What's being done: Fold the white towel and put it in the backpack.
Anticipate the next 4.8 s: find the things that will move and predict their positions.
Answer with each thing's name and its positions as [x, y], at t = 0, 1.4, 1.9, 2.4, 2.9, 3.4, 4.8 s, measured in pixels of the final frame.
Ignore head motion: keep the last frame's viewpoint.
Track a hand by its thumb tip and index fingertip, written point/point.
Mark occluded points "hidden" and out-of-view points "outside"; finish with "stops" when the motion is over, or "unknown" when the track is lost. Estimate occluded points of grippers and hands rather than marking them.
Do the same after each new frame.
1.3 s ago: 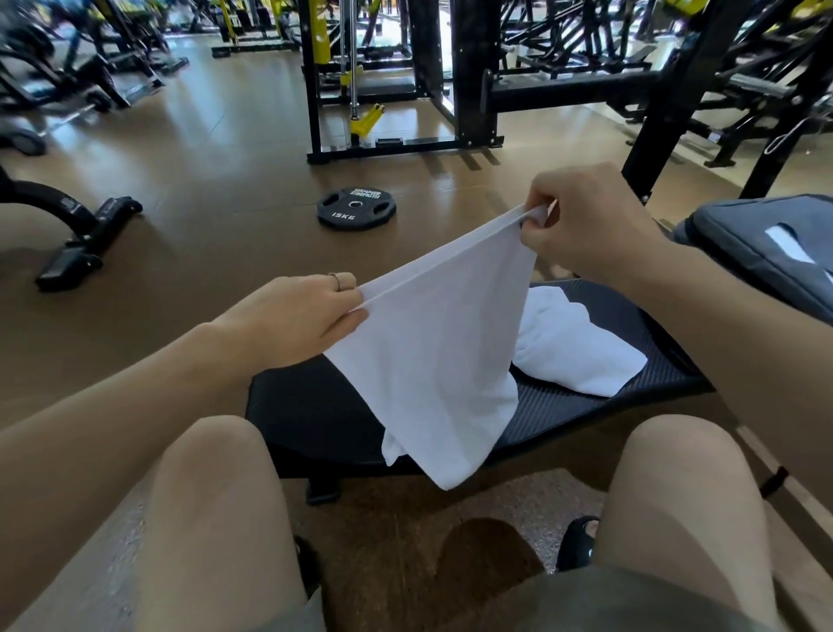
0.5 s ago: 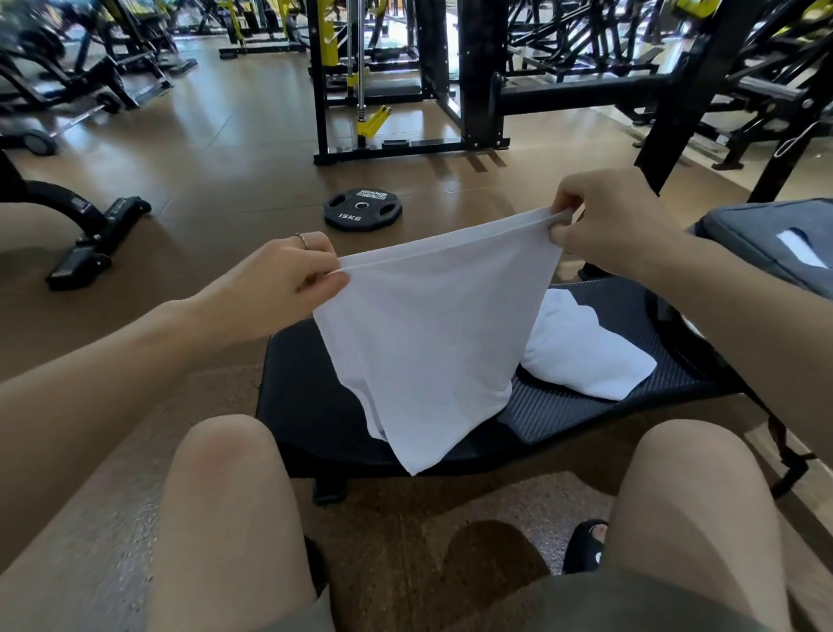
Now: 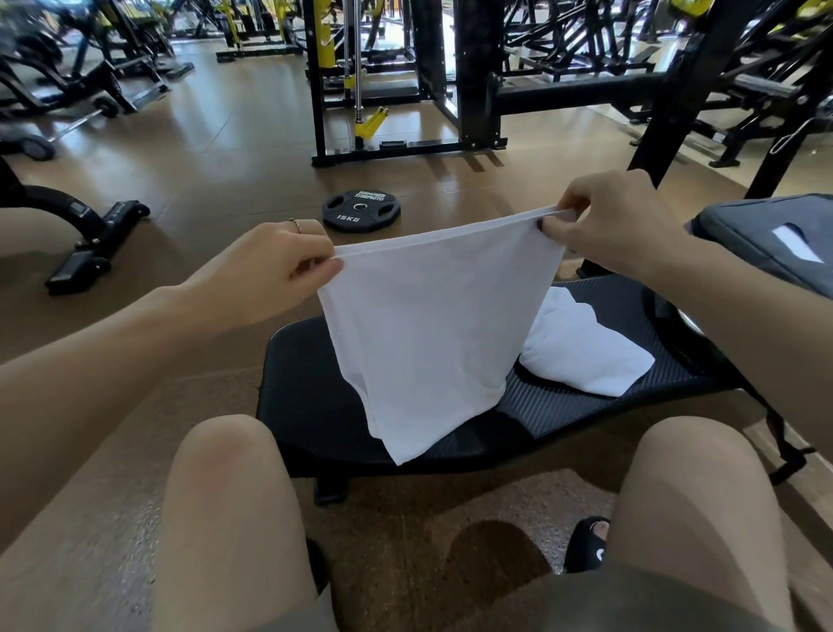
white towel, spread out and folded: [427, 323] [408, 274] [412, 288] [387, 200] [408, 358] [412, 376] [413, 384]
left hand: [340, 263]/[320, 284] [274, 187]/[296, 183] [280, 216]/[298, 216] [266, 178]/[273, 171] [318, 435]/[321, 437] [320, 463]/[320, 461] [328, 317]/[324, 318]
right hand: [549, 214]/[559, 217] [532, 186]/[551, 196] [536, 206]/[526, 192] [521, 164]/[514, 165] [522, 412]/[519, 409] [529, 428]/[527, 429] [425, 334]/[421, 309]

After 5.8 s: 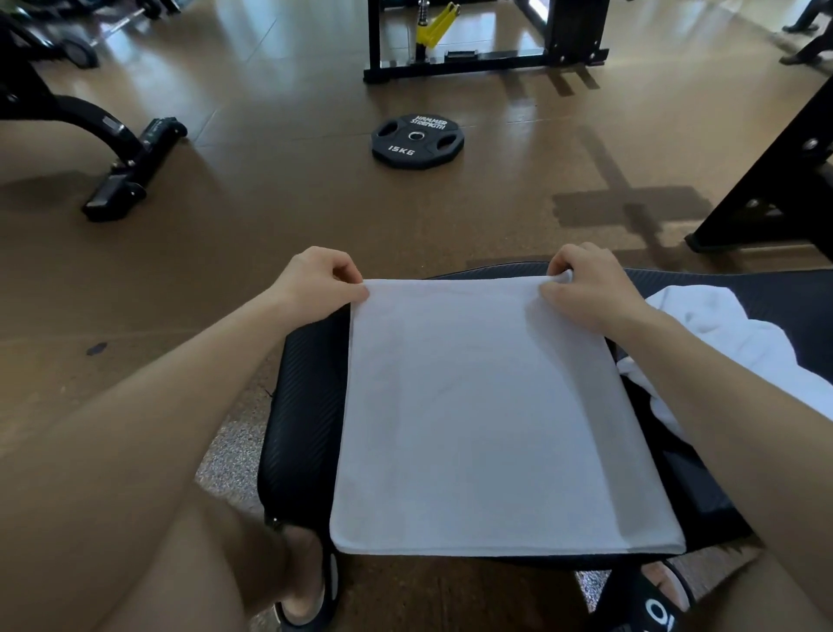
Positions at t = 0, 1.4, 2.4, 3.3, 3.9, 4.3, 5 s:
white towel, spread out and folded: [484, 410] [490, 396] [485, 402] [483, 401] [474, 401] [457, 399] [471, 403]
left hand: [363, 289]/[360, 290] [357, 301]/[367, 288] [356, 298]/[364, 284] [358, 293]/[365, 282] [356, 284]/[366, 273] [439, 365]/[425, 311] [444, 373]/[422, 314]
right hand: [548, 283]/[549, 282] [389, 384]/[393, 347] [318, 541]/[330, 536] [359, 536]/[343, 536] [327, 535]/[342, 517] [468, 374]/[477, 324] [536, 289]/[541, 250]

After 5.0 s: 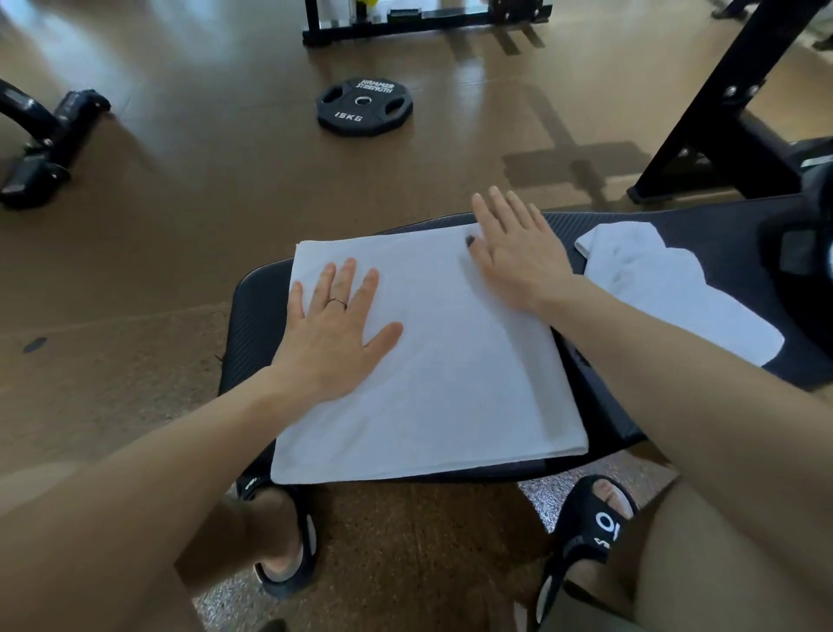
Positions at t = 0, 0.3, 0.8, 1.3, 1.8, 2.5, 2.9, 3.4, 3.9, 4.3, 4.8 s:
white towel, spread out and folded: [423, 349] [420, 344] [413, 353] [417, 356] [419, 354] [419, 350] [417, 346] [417, 355] [411, 307] [409, 301] [411, 298]
left hand: [393, 321]/[369, 268] [412, 459]/[389, 393] [322, 476]/[330, 487] [341, 472]/[372, 480] [354, 474]/[380, 471] [345, 465]/[374, 462] [315, 447]/[342, 419] [291, 448]/[312, 440] [296, 273]/[307, 271] [298, 262]/[311, 267] [303, 255]/[307, 262]
right hand: [477, 235]/[481, 198] [457, 336]/[439, 300] [509, 476]/[481, 407] [500, 500]/[454, 457] [489, 478]/[446, 445] [464, 468]/[436, 438] [550, 411]/[523, 405] [572, 377]/[553, 381] [516, 235]/[502, 231] [517, 238]/[512, 238] [522, 232]/[523, 235]

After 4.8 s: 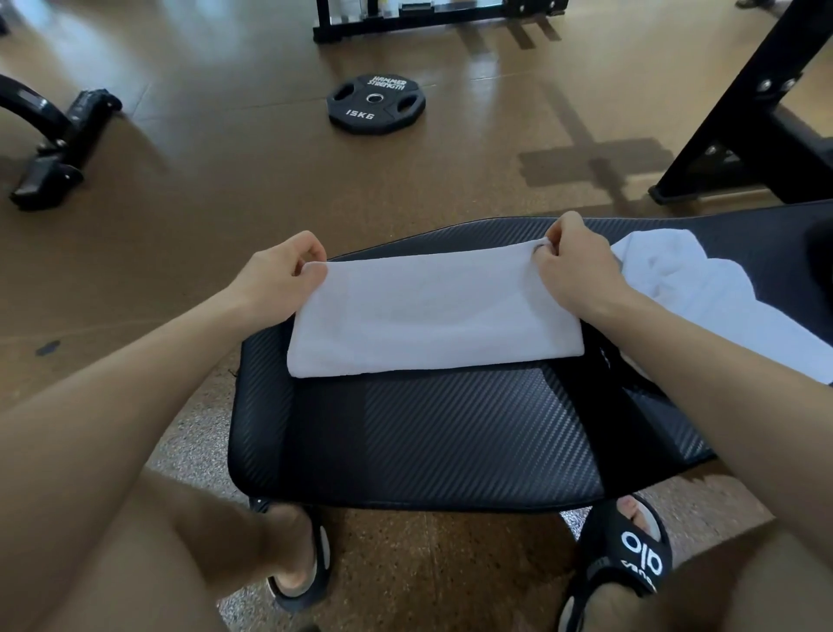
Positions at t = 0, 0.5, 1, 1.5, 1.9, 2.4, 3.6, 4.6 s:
white towel, spread out and folded: [432, 310] [430, 312] [430, 307] [426, 309] [428, 310] [435, 313] [434, 378] [423, 372]
left hand: [320, 265]/[323, 272] [318, 268]/[319, 277] [412, 315]/[400, 266] [409, 320]/[384, 267] [375, 321]/[316, 268] [354, 348]/[269, 300] [445, 525]/[441, 457] [375, 421]/[380, 432]
right hand: [551, 241]/[552, 244] [545, 243]/[554, 239] [452, 307]/[453, 260] [453, 310]/[448, 262] [496, 284]/[503, 243] [519, 278]/[516, 236] [577, 465]/[513, 413] [494, 369]/[530, 400]

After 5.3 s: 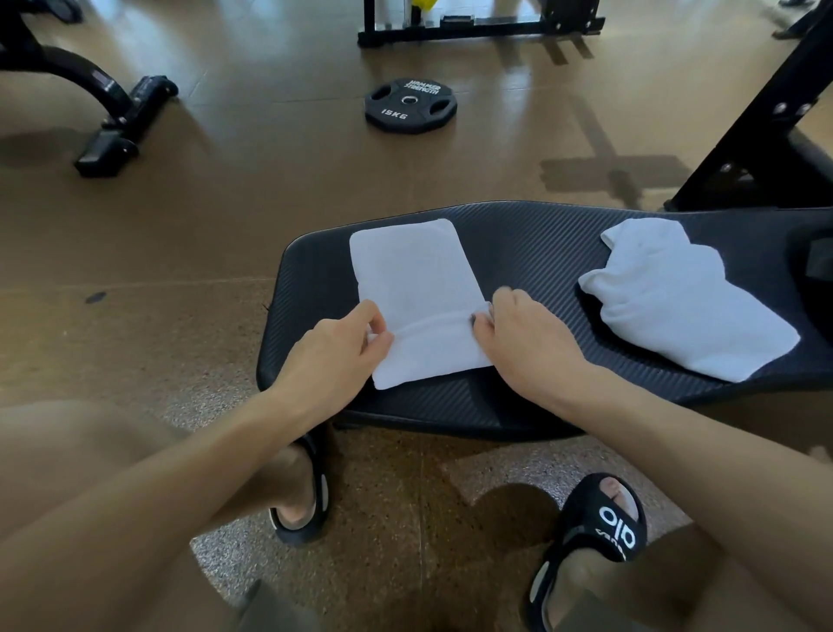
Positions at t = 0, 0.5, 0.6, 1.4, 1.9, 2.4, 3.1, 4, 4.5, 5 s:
white towel, spread out and folded: [419, 302] [419, 301] [419, 300] [412, 275] [408, 274] [411, 267] [409, 271] [421, 334] [512, 341] [791, 310]
left hand: [388, 327]/[380, 332] [400, 343]/[401, 339] [422, 372]/[400, 348] [369, 278]/[370, 289] [375, 274]/[362, 273] [405, 319]/[384, 283] [364, 261]/[370, 268] [390, 352]/[400, 329] [476, 359]/[502, 326] [792, 328]/[780, 292]
right hand: [493, 314]/[492, 315] [476, 338]/[467, 334] [479, 359]/[463, 334] [461, 260]/[468, 264] [462, 266]/[466, 255] [464, 316]/[451, 274] [444, 240]/[448, 232] [454, 309]/[458, 288] [548, 341]/[545, 333] outside

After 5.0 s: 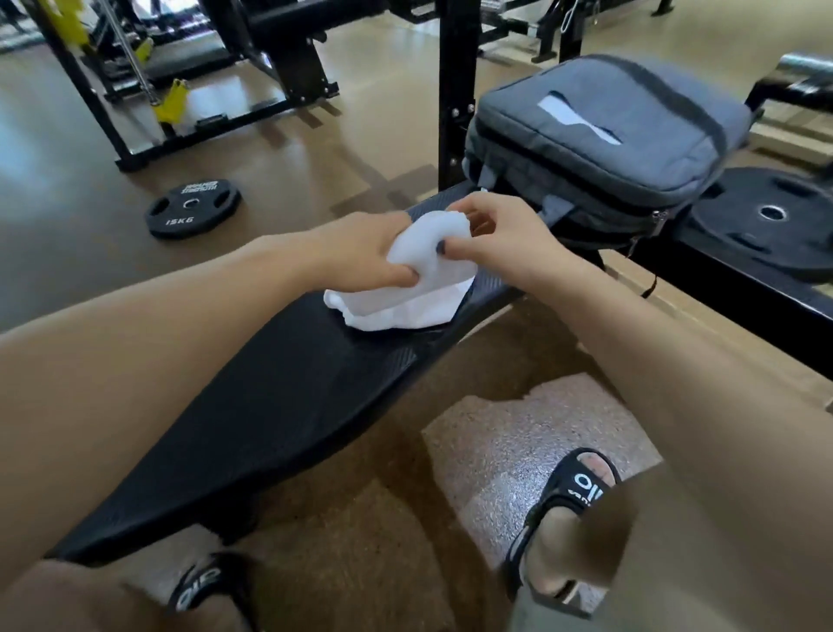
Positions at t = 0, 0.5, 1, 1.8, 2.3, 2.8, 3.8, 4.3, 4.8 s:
white towel, spread out and folded: [414, 263] [479, 227] [505, 232] [567, 176] [558, 195] [552, 179] hidden hidden hidden
crumpled white towel: [410, 313] [410, 313] [410, 313] [410, 313] [410, 313] [410, 313] [410, 313] [398, 277] [366, 287]
left hand: [418, 275]/[407, 254] [449, 235]/[471, 200] [474, 243]/[494, 213] [539, 159]/[555, 152] [535, 181]/[547, 179] [523, 201]/[535, 179] [448, 261]/[450, 224] [384, 305]/[378, 257] [334, 310]/[313, 245]
right hand: [442, 249]/[443, 226] [553, 234]/[536, 165] [592, 179]/[570, 151] [631, 99]/[612, 64] [619, 108]/[600, 73] [612, 116]/[589, 84] [541, 195]/[534, 147] [431, 292]/[438, 269] [386, 271]/[374, 235]

